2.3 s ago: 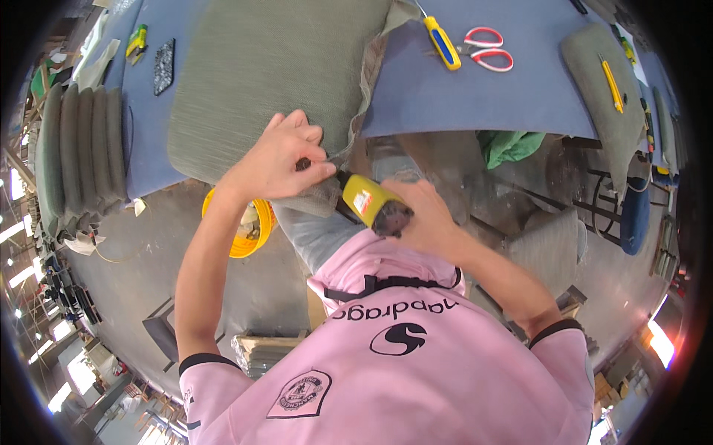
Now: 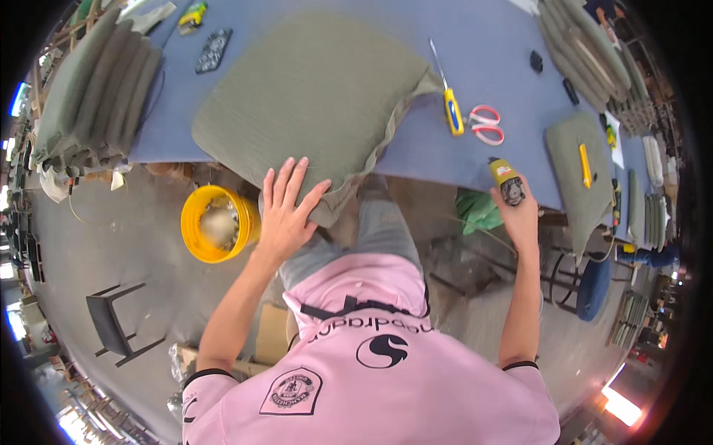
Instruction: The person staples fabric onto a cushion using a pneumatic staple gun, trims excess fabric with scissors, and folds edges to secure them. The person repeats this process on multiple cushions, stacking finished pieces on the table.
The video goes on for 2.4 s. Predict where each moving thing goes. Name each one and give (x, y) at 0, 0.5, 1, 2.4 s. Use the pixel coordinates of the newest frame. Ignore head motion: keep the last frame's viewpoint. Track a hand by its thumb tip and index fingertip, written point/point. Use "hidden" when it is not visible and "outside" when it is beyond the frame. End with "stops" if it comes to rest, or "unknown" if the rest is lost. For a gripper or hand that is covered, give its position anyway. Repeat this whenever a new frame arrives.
olive green fabric cushion: (310, 106) (283, 68) (333, 177) (330, 182)
yellow pneumatic staple gun: (508, 184) (534, 160) stops
left hand: (312, 220)/(324, 187) (59, 159)/(60, 122) (231, 135)/(214, 126) (237, 216)/(218, 193)
right hand: (489, 194)/(501, 180) (509, 100)/(502, 86) (435, 143)/(454, 119) (468, 144)/(461, 121)

